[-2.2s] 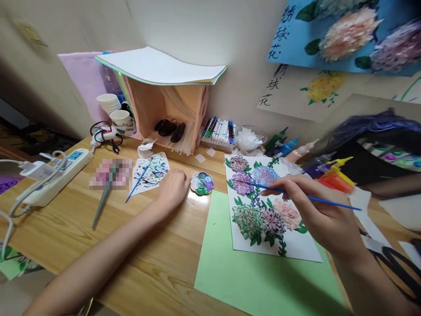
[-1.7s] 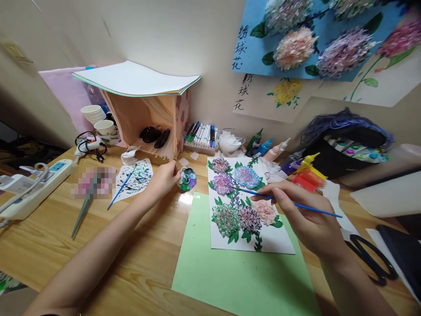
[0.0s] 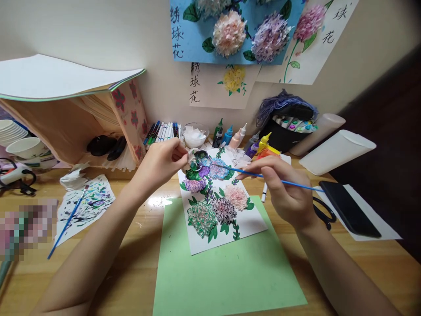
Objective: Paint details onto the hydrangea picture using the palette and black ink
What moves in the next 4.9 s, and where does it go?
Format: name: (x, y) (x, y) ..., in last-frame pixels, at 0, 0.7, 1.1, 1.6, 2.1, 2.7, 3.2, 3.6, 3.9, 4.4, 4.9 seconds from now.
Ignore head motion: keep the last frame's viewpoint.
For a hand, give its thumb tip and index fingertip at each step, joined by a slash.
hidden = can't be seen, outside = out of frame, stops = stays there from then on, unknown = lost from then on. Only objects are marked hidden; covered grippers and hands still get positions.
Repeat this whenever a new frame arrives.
thin blue paintbrush: (268, 177) (257, 176) (241, 181) (239, 181) (241, 181) (240, 181) (238, 182) (242, 180) (224, 186) (212, 189) (246, 163)
small flower-shaped paint palette: (197, 165) (177, 172) (175, 186) stops
left hand: (190, 157)/(187, 160) (170, 167)/(168, 166) (167, 181)/(165, 179) (168, 182)/(166, 180) (168, 183)/(166, 180) (168, 183)/(166, 180) (168, 182)/(166, 180) (168, 182)/(167, 180) (168, 182)/(167, 181) (167, 182)/(168, 181) (166, 181)/(165, 180)
right hand: (261, 169)/(246, 171) (249, 176)/(242, 175) (237, 182)/(229, 182) (237, 180)/(229, 183) (237, 181)/(229, 183) (236, 182)/(228, 183) (235, 182)/(227, 183) (239, 180)/(229, 179) (220, 187)/(210, 183) (210, 191)/(200, 189) (239, 163)/(233, 166)

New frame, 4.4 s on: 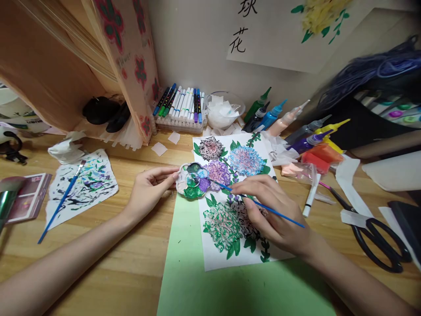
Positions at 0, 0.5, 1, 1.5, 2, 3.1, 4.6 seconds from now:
thin blue paintbrush: (253, 202) (335, 172) (310, 203) (296, 205) (290, 205) (296, 206) (306, 163)
right hand: (247, 201)/(233, 197) (316, 168)/(300, 171) (291, 200)/(281, 200) (284, 203)/(275, 204) (280, 204)/(272, 206) (281, 203)/(271, 203) (296, 164)/(278, 164)

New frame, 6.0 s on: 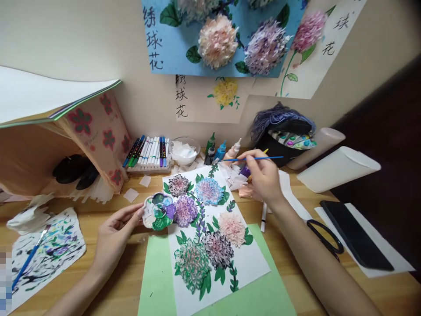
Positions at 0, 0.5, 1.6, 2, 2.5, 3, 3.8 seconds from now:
thin blue paintbrush: (250, 159) (234, 171) (235, 171) (235, 171) (234, 171) (237, 170) (210, 227)
small flower-shaped paint palette: (159, 212) (166, 213) stops
left hand: (146, 211)/(145, 205) (151, 210)/(151, 206) (153, 211)/(153, 207) stops
right hand: (248, 157)/(240, 161) (234, 170)/(229, 175) (230, 170)/(226, 176) (231, 170)/(227, 175) (230, 170)/(226, 176) (232, 170)/(227, 173) (205, 224)/(193, 228)

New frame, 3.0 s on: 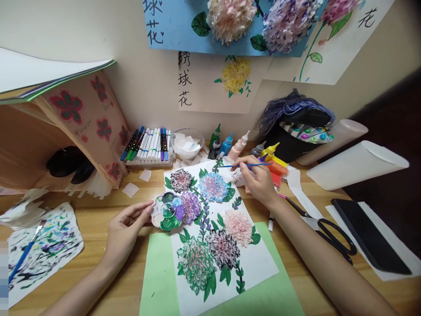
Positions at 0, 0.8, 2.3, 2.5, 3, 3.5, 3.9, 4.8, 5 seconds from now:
thin blue paintbrush: (246, 165) (217, 229) (242, 169) (240, 170) (241, 170) (241, 170) (241, 171) (222, 225) (221, 232)
right hand: (240, 165)/(234, 168) (211, 225)/(198, 230) (239, 170)/(233, 170) (238, 170)/(232, 171) (238, 170)/(233, 171) (238, 171)/(232, 173) (238, 170)/(231, 171) (217, 225)/(203, 225) (215, 229)/(199, 230)

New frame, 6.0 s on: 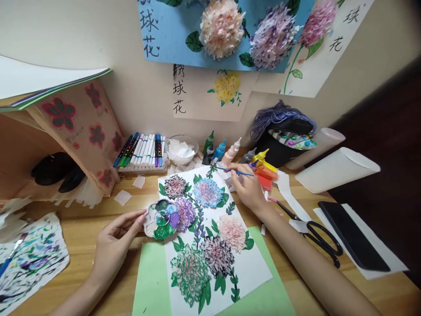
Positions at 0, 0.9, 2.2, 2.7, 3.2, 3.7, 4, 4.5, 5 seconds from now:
thin blue paintbrush: (234, 171) (234, 172) (234, 171) (244, 176) (212, 228) (214, 230) (257, 184) (238, 172) (237, 173)
right hand: (233, 171)/(227, 172) (231, 172)/(226, 173) (232, 172)/(226, 173) (239, 176)/(230, 177) (209, 231)/(197, 232) (210, 231)/(196, 235) (247, 183)/(236, 183) (235, 173)/(231, 174) (235, 173)/(231, 175)

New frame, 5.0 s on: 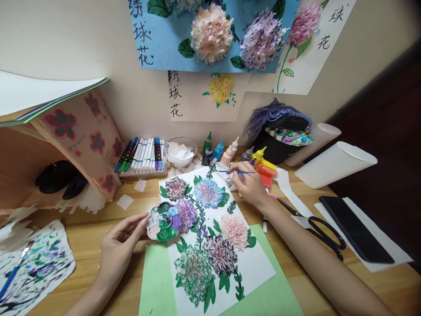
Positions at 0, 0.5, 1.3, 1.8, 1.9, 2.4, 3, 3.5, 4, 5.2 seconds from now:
thin blue paintbrush: (236, 172) (237, 171) (235, 171) (230, 230) (220, 233) (235, 213) (255, 173) (281, 218) (276, 216) (287, 221)
small flower-shaped paint palette: (164, 222) (164, 222) (165, 222) (165, 223) (165, 223) (164, 223) (164, 221) (164, 221) (164, 221) (142, 221)
left hand: (149, 222)/(148, 215) (148, 222)/(147, 216) (149, 222)/(148, 215) (149, 222)/(150, 217) (148, 222)/(150, 217) (149, 222)/(149, 216) (149, 221)/(147, 214) (150, 221)/(146, 213) (151, 221)/(146, 213) (123, 231)/(121, 220)
right hand: (234, 173)/(230, 174) (234, 172)/(230, 174) (234, 171)/(229, 175) (223, 228)/(210, 233) (215, 233)/(202, 237) (227, 208)/(216, 210) (255, 171)/(247, 175) (283, 216)/(271, 217) (274, 214)/(263, 214) (283, 218)/(270, 215)

